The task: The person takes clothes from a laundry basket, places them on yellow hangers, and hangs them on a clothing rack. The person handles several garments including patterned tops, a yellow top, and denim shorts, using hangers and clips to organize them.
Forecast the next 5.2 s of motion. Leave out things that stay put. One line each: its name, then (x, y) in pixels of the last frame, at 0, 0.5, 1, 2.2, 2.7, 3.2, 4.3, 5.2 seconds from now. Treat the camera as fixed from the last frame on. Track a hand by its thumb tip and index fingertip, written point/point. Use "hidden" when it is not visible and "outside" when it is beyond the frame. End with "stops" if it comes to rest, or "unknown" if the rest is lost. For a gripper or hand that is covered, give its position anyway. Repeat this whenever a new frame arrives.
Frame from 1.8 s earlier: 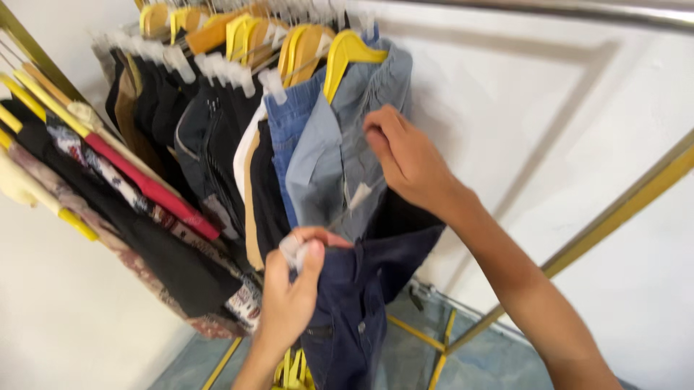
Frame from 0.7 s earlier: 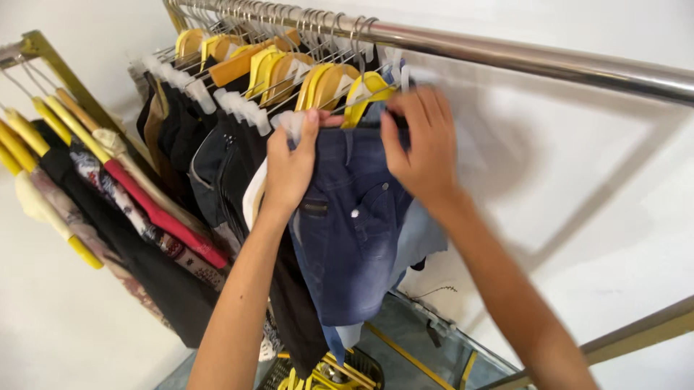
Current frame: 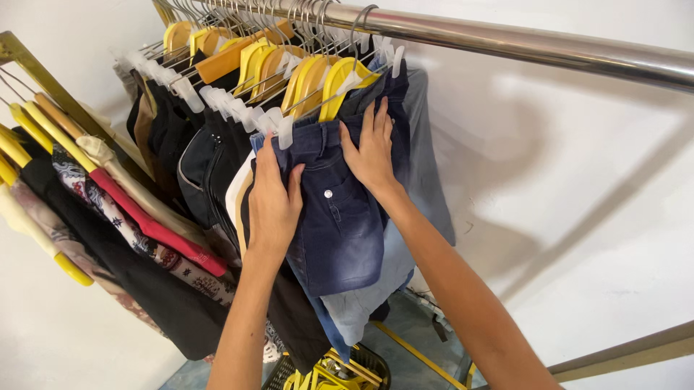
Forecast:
navy denim shorts: (342, 200) (341, 208) (368, 206) (368, 206) (368, 206) (368, 206) (368, 206) hidden
left hand: (301, 167)/(267, 132) (303, 250)/(314, 224) (299, 282)/(320, 250) (393, 352)/(393, 327) (378, 330)/(381, 318) (350, 335)/(359, 323) outside outside
right hand: (342, 130)/(372, 101) (416, 160)/(423, 123) (419, 231)/(425, 223) (496, 188)/(466, 172) (412, 216)/(401, 213) (396, 276)/(381, 261) outside outside

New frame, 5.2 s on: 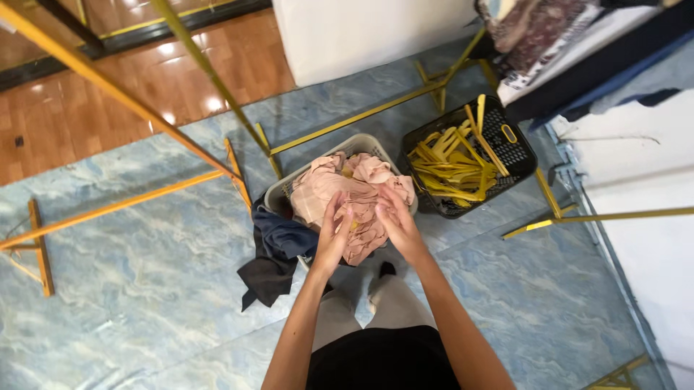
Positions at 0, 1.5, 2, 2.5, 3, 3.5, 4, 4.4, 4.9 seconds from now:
pink V-neck top: (367, 222) (381, 209) (344, 187) (325, 179) (318, 190) (383, 240) (516, 260) (511, 188) (538, 126)
left hand: (350, 213)/(339, 193) (360, 201)/(352, 187) (343, 189)/(341, 169) (301, 187)/(296, 154) (284, 188)/(290, 154) (424, 239)/(428, 218) (507, 224)/(499, 220) (577, 135)/(565, 150) (592, 132)/(619, 64)
right hand: (380, 210)/(383, 189) (361, 205)/(358, 196) (359, 191)/(358, 170) (383, 181)/(377, 167) (442, 197)/(433, 195) (430, 231)/(421, 229) (563, 214)/(560, 205) (524, 196)/(534, 176) (598, 137)/(605, 108)

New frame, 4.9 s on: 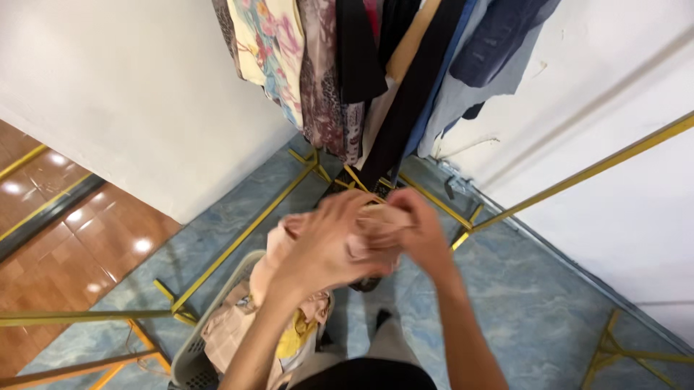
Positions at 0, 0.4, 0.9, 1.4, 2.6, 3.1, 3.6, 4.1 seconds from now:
pink V-neck top: (352, 238) (384, 215) (413, 187) (399, 180) (318, 222) (288, 215) (331, 239) (351, 247)
left hand: (376, 258)/(360, 197) (351, 186)/(369, 175) (335, 133)/(340, 128) (341, 150)/(338, 128) (235, 181)/(244, 178) (237, 193)/(242, 179) (260, 237)/(262, 232) (310, 270)/(315, 262)
right hand: (407, 225)/(395, 203) (420, 180)/(411, 163) (483, 151)/(463, 133) (453, 142)/(442, 125) (394, 183)/(380, 171) (370, 221)/(368, 205) (378, 242)/(380, 220) (407, 269)/(411, 263)

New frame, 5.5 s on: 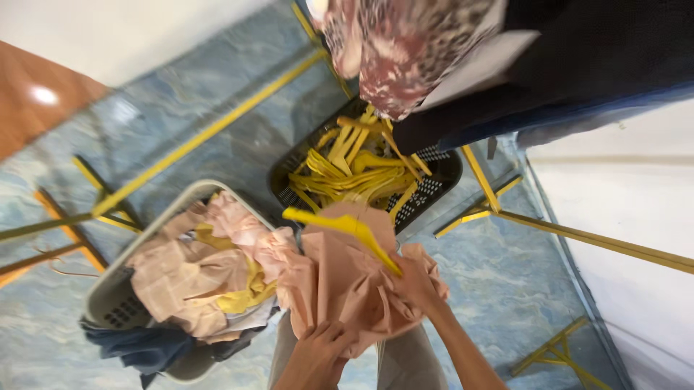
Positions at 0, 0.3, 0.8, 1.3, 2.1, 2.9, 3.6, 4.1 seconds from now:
pink V-neck top: (352, 287) (353, 343) outside outside outside outside outside outside
yellow hanger: (352, 230) (336, 273) (435, 373) outside (448, 350) outside outside outside
left hand: (341, 362)/(352, 343) outside outside/(215, 386) outside outside unknown
right hand: (389, 270)/(388, 260) (371, 325)/(375, 302) outside outside/(344, 375) (400, 334)/(421, 325) outside/(439, 376) (359, 386)/(304, 332) outside

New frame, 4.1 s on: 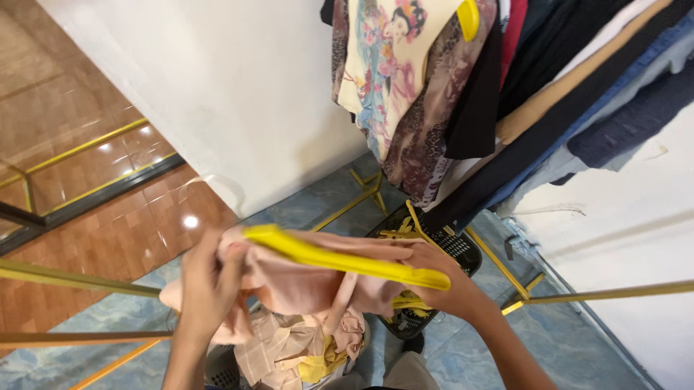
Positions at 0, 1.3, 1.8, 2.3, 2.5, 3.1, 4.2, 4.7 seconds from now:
pink V-neck top: (304, 282) (337, 309) (394, 308) (435, 316) (464, 342) (465, 342) (375, 316) (350, 261)
yellow hanger: (331, 258) (319, 297) (360, 294) (480, 303) (508, 329) (530, 318) (365, 259) (340, 116)
left hand: (243, 242)/(241, 240) (268, 297)/(271, 284) (342, 296)/(341, 275) (337, 287)/(345, 263) (366, 309)/(367, 276) (416, 295)/(419, 279) (273, 230)/(275, 215) (295, 156)/(280, 122)
right hand: (403, 280)/(400, 266) (373, 308)/(372, 306) (436, 307)/(438, 272) (548, 329)/(551, 313) (566, 351)/(567, 328) (591, 353)/(600, 336) (480, 302)/(490, 284) (438, 214)/(446, 202)

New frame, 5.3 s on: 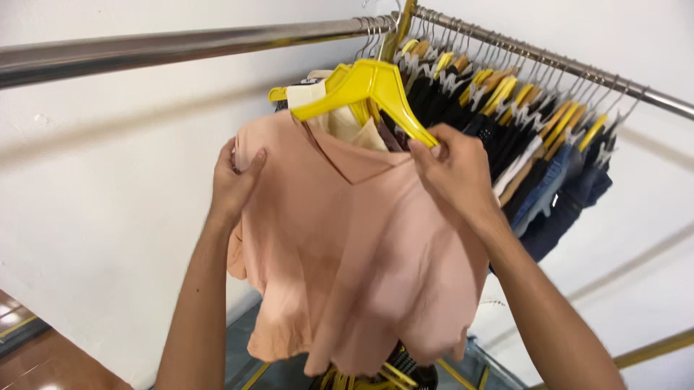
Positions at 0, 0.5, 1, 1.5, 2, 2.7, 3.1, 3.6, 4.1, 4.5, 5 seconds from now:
pink V-neck top: (358, 244) (346, 220) (349, 198) (352, 200) (364, 212) (393, 191) (360, 212) stops
yellow hanger: (369, 85) (341, 77) (324, 80) (324, 80) (324, 80) (324, 80) (324, 80) hidden hidden hidden hidden
left hand: (264, 153)/(241, 138) (277, 171)/(242, 148) (431, 312)/(419, 280) (377, 321)/(376, 312) (291, 171)/(292, 169) (328, 328)/(321, 316) (309, 328)/(297, 308) outside outside outside outside
right hand: (412, 145)/(422, 140) (381, 134)/(396, 125) (374, 216)/(366, 176) (339, 284)/(339, 264) (350, 360)/(347, 350) (332, 320)/(338, 316) (311, 312)/(308, 295) outside outside outside outside

